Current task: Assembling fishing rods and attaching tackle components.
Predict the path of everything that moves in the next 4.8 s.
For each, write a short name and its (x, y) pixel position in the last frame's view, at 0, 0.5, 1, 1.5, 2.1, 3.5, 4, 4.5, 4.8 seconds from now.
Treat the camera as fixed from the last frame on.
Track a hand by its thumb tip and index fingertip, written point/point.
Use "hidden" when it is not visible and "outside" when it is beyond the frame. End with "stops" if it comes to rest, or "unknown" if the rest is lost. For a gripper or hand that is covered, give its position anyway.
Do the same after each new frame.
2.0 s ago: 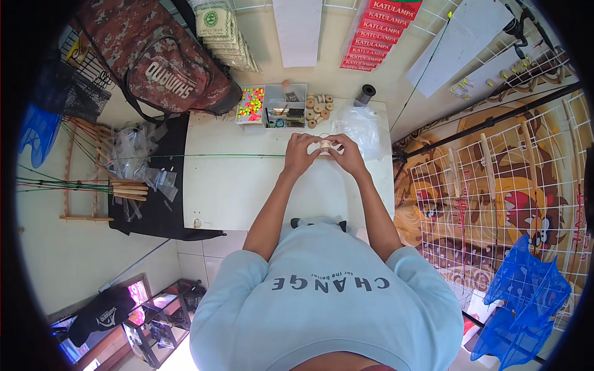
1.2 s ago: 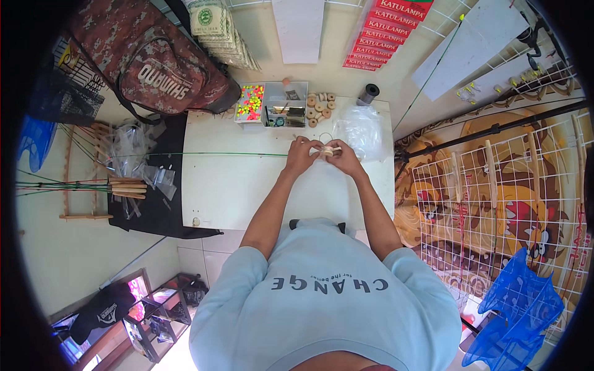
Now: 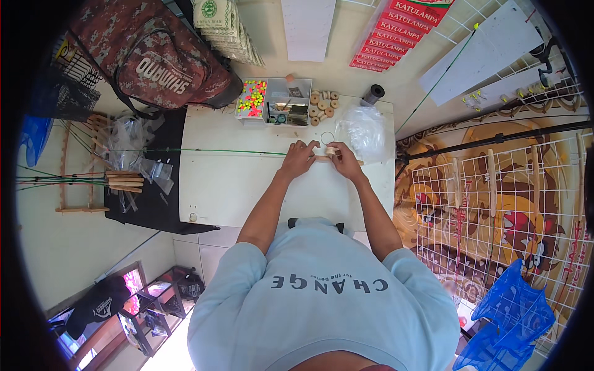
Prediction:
left hand: (313, 160)/(317, 149) (312, 161)/(316, 157) (314, 169)/(316, 161) (315, 164)/(316, 160) (314, 166)/(316, 161) (316, 157)/(319, 151) stops

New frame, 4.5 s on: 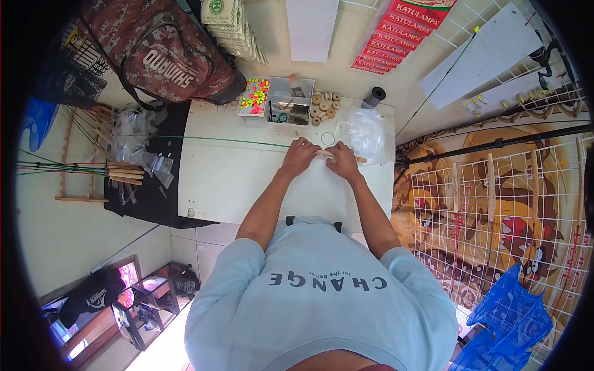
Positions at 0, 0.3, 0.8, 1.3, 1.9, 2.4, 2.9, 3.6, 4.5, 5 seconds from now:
small wooden spool reel: (327, 154) (327, 155) (326, 150) (324, 150) (325, 151) (325, 151) (326, 152) (334, 138) (334, 145) (331, 149)
left hand: (316, 155)/(318, 151) (317, 156)/(320, 151) (315, 152)/(318, 147) (315, 154)/(318, 146) (314, 154)/(316, 146) (314, 154)/(316, 146) (315, 154)/(317, 146) (318, 141)/(321, 138) (324, 144)/(324, 137) (325, 149)/(326, 147)
right hand: (329, 162)/(326, 151) (327, 162)/(327, 152) (325, 155)/(324, 147) (325, 156)/(324, 145) (327, 157)/(326, 145) (329, 157)/(328, 147) (330, 158)/(329, 146) (331, 140)/(332, 135) (337, 144)/(333, 142) (331, 155)/(329, 147)

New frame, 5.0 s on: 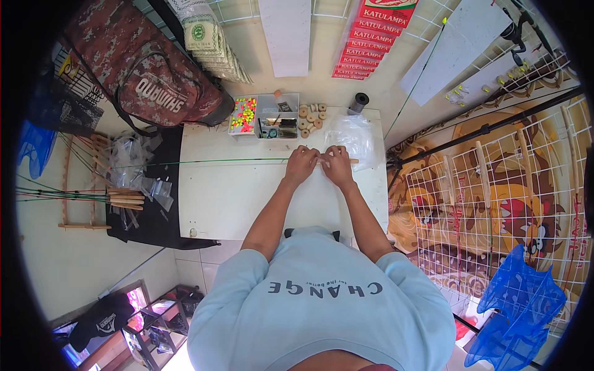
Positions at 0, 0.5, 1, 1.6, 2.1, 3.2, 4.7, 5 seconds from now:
right hand: (324, 165)/(320, 157) (323, 166)/(319, 158) (323, 168)/(321, 157) (324, 168)/(321, 164) (327, 170)/(325, 166) (319, 171)/(319, 168) (328, 159)/(330, 149) (323, 165)/(323, 156)

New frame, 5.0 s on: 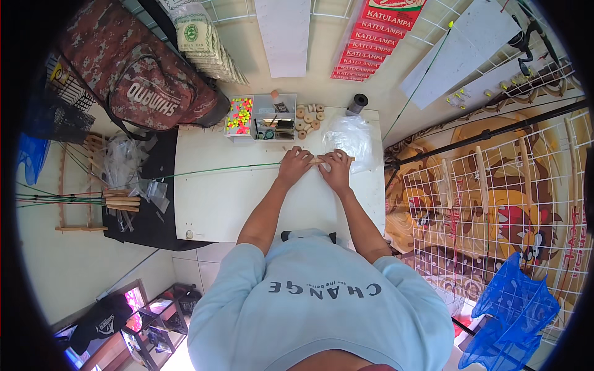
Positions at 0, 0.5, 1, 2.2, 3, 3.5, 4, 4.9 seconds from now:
green fishing rod with wooden handle: (252, 165) (250, 171) (249, 175) (250, 177) (248, 176) (248, 178) (249, 183) (238, 160)
small wooden spool reel: (318, 161) (315, 165) (313, 166) (311, 167) (311, 166) (316, 173) (321, 181) (336, 204)
left hand: (309, 165)/(311, 157) (308, 173)/(311, 164) (309, 169)/(312, 163) (305, 164)/(304, 163) (302, 175)/(303, 166) (303, 183)/(302, 177) (311, 196)/(308, 192) (326, 209)/(323, 201)
right hand: (320, 166)/(319, 157) (315, 169)/(316, 164) (315, 167)/(319, 164) (318, 166)/(319, 164) (318, 174)/(318, 166) (327, 181)/(324, 176) (330, 192)/(328, 186) (337, 214)/(339, 206)

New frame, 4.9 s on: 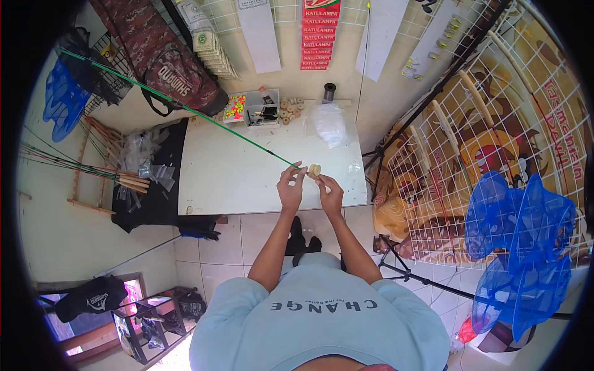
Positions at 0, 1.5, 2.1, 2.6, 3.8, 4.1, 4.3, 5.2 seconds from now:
green fishing rod with wooden handle: (232, 133) (331, 50) (379, 61) (385, 71) (380, 88) (378, 93) (375, 100) (369, 102)
left hand: (304, 171)/(302, 165) (344, 112)/(344, 107) (378, 102)/(377, 95) (380, 110)/(378, 106) (376, 101)/(375, 98) (375, 104)/(374, 100) (373, 107)/(371, 104) (368, 106)/(366, 104)
right hand: (318, 182)/(320, 175) (348, 128)/(350, 125) (374, 123)/(376, 119) (390, 105)/(396, 96) (376, 107)/(377, 103) (374, 108)/(376, 104) (372, 112)/(373, 108) (369, 109)/(370, 106)

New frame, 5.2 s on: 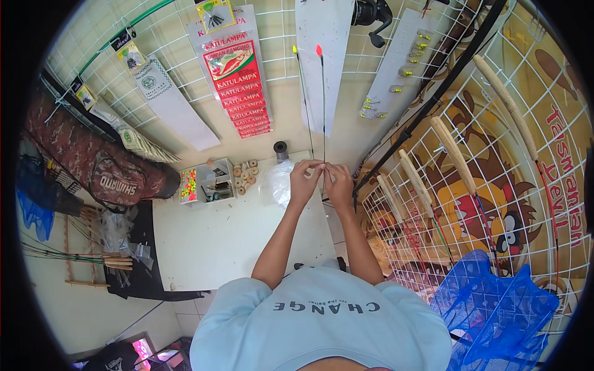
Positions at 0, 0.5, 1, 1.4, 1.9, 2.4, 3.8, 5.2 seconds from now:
right hand: (326, 170)/(326, 165) (323, 167)/(324, 161) (319, 171)/(319, 167) (318, 169)/(317, 165) (321, 168)/(320, 163) (332, 159)/(331, 153) (321, 167)/(319, 159) (323, 167)/(325, 161)

